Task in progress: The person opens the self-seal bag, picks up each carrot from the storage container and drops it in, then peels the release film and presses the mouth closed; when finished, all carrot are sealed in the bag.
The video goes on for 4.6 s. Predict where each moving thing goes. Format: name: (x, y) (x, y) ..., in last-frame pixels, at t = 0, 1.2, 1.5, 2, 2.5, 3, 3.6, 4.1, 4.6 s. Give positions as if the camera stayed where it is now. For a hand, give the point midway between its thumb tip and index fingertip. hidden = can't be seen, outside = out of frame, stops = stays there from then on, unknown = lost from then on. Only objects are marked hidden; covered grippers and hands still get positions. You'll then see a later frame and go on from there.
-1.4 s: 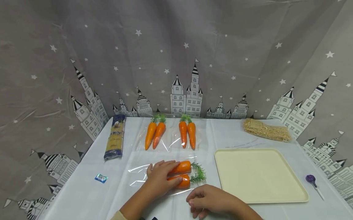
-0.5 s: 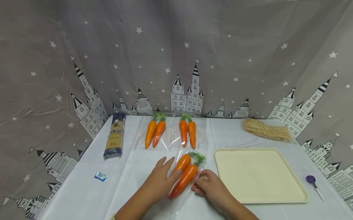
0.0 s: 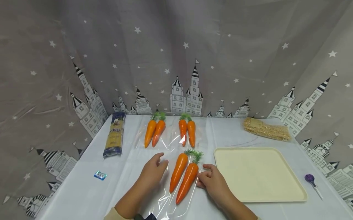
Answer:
clear self-seal bag with two carrots: (183, 177) (189, 176) (191, 177) (192, 165) (189, 158) (186, 156) (184, 156) (181, 156) (174, 159)
left hand: (160, 157) (162, 157) (160, 153) (158, 149) (160, 142) (164, 129) stops
right hand: (192, 170) (200, 159) (205, 153) (211, 144) (212, 142) (213, 142) (213, 130) (184, 135) (160, 130)

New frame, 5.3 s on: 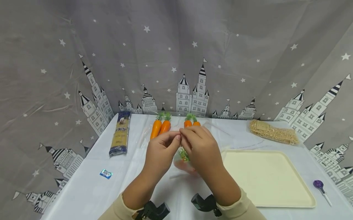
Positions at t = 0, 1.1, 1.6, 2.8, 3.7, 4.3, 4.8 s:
clear self-seal bag with two carrots: (183, 162) (187, 161) (187, 161) (190, 160) stops
thin clear release film strip: hidden hidden (184, 136) (191, 132) (203, 127) (210, 127) (218, 127)
left hand: (175, 135) (177, 137) (177, 138) (171, 134) (165, 130) stops
right hand: (174, 132) (179, 134) (180, 133) (194, 126) (218, 116) (228, 117) (237, 119)

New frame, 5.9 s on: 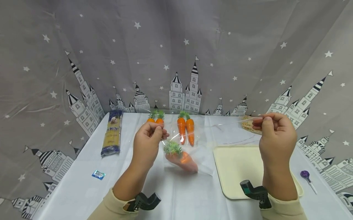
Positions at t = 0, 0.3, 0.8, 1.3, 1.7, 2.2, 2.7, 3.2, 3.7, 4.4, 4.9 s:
thin clear release film strip: (231, 122) (234, 123) (243, 124) (256, 124) (261, 125) (260, 125) (258, 127) (240, 135) (238, 143) (244, 142) (244, 142)
right hand: (258, 115) (260, 116) (270, 115) (286, 116) (299, 117) (295, 115) (282, 115) (247, 117) (246, 124) (254, 135) (258, 138)

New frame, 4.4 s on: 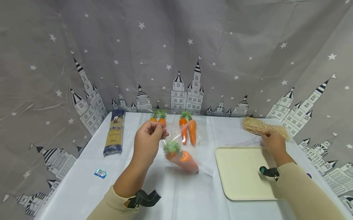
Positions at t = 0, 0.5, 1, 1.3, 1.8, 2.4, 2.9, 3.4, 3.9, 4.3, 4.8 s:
clear self-seal bag with two carrots: (185, 156) (184, 157) (185, 157) (184, 157) (185, 157) (187, 155) (190, 155) (192, 155) (194, 155) stops
thin clear release film strip: (246, 142) (247, 142) (239, 144) (239, 144) hidden hidden hidden hidden hidden hidden hidden
left hand: (156, 126) (156, 126) (155, 126) (155, 126) (156, 125) (157, 123) (159, 124) (164, 126) (162, 126) (163, 127) (166, 131)
right hand: (256, 135) (260, 138) (253, 127) (234, 127) (202, 141) (207, 134) (212, 133) (216, 133) (220, 130) (222, 131) (226, 132)

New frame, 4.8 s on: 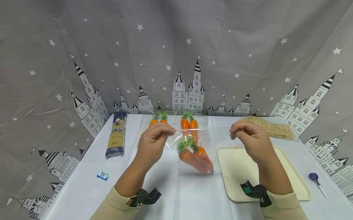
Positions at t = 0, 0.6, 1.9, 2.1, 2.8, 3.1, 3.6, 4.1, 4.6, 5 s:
left hand: (166, 132) (167, 132) (170, 132) (170, 130) (171, 132) (171, 134) (176, 139) (180, 144) stops
right hand: (226, 132) (224, 132) (222, 131) (223, 127) (221, 129) (213, 130) (185, 139) (181, 145) (188, 147) (202, 148)

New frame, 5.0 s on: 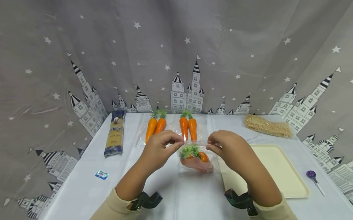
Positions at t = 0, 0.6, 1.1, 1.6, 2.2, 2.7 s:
left hand: (178, 143) (177, 143) (175, 141) (182, 146) (181, 150) unknown
right hand: (201, 148) (216, 144) (223, 143) (222, 142) (198, 153) unknown

